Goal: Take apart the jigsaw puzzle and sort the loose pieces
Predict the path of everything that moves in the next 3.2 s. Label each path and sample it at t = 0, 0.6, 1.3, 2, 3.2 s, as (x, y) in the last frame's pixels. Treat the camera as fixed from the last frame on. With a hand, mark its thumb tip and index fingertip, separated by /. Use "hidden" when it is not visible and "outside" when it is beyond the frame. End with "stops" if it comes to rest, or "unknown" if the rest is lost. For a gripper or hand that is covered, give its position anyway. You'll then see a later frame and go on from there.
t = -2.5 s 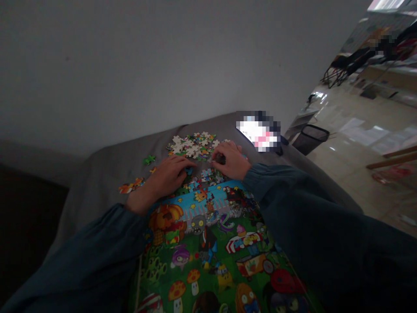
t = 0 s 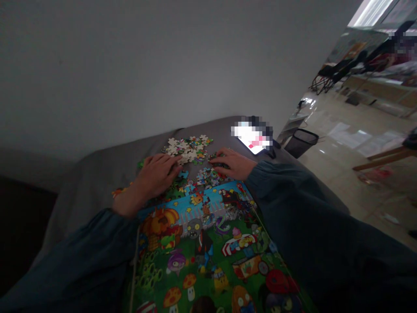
left hand: (181, 167)/(182, 157) (179, 167)/(183, 163) (180, 185)/(178, 181) (188, 173)/(193, 164) (267, 262)/(276, 254)
right hand: (215, 169)/(209, 163) (214, 169)/(209, 164) (215, 169)/(209, 164) (202, 168)/(197, 161) (206, 162)/(203, 157)

